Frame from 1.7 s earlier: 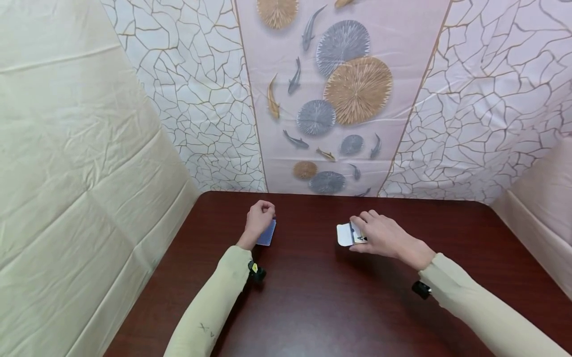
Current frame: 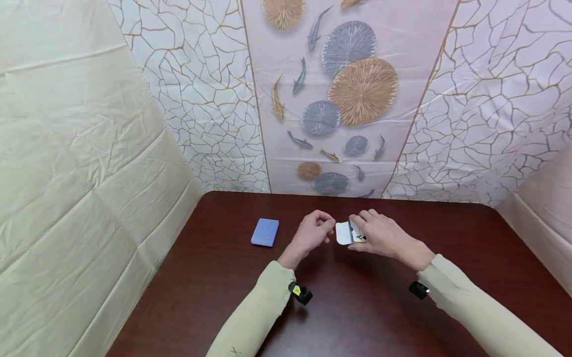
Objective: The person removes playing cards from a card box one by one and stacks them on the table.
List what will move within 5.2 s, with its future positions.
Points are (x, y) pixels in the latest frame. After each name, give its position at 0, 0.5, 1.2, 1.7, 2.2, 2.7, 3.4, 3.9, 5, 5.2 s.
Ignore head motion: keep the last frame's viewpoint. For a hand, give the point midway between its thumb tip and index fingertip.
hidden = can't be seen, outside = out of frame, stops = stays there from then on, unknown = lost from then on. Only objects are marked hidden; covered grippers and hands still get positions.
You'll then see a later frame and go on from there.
blue-backed playing card: hidden hidden hidden hidden (342, 231) (343, 230) (340, 232) (338, 231) (332, 231) (330, 229)
left hand: (339, 221) (349, 229) (351, 234) (350, 238) (348, 239) (347, 237) (343, 235) (338, 233) (324, 229) (320, 228)

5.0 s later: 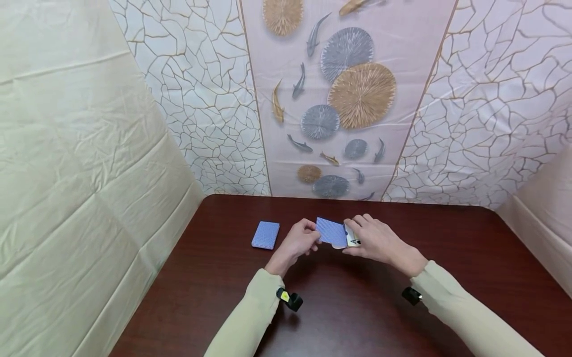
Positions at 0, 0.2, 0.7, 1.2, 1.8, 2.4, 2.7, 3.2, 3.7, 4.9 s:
blue-backed playing card: (332, 233) (330, 231) (323, 228) (309, 226) (298, 224) (284, 225) (276, 226) (268, 227) (266, 232) (266, 236)
left hand: (324, 232) (320, 230) (312, 224) (299, 220) (290, 214) (280, 209) (276, 209) (270, 210) (269, 214) (269, 221)

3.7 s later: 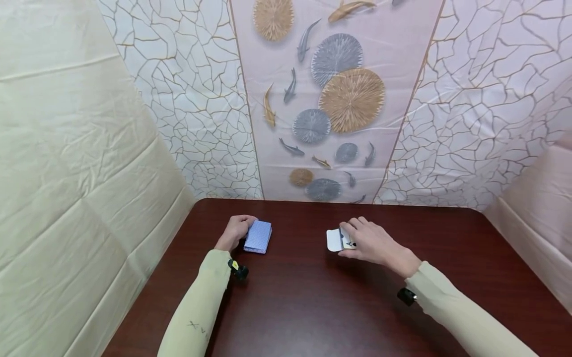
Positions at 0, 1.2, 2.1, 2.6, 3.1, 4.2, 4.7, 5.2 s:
left hand: (261, 218) (261, 224) (258, 223) (263, 214) (275, 209) (303, 212) (318, 218) (326, 224)

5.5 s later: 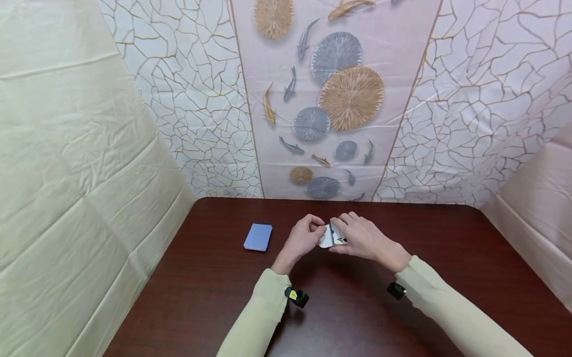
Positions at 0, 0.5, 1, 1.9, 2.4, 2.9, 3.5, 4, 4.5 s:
blue-backed playing card: hidden hidden hidden (327, 233) (326, 234) (325, 233) (322, 230) (319, 229) (317, 228)
left hand: (330, 226) (334, 232) (331, 234) (334, 237) (331, 235) (326, 232) (319, 228) (314, 228) (310, 225)

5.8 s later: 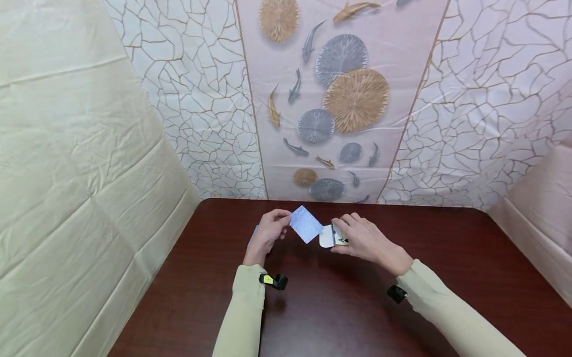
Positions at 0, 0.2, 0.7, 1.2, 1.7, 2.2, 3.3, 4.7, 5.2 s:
blue-backed playing card: (306, 224) (303, 225) (292, 224) (285, 226) (273, 227) (266, 229) (263, 237) stops
left hand: (297, 216) (295, 214) (287, 211) (284, 210) (275, 211) (269, 213) (265, 221) (264, 224) (266, 219)

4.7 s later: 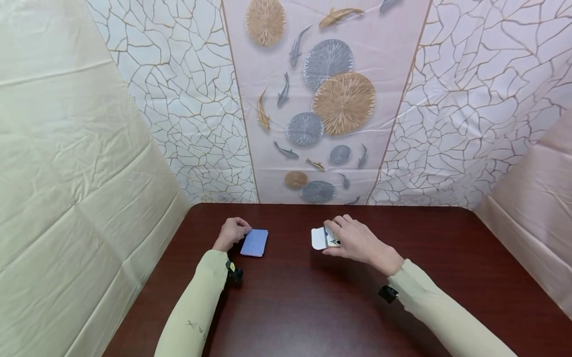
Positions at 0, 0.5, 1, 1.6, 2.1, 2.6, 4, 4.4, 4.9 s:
left hand: (256, 228) (257, 222) (269, 217) (290, 220) (300, 221) (310, 223) (322, 239) stops

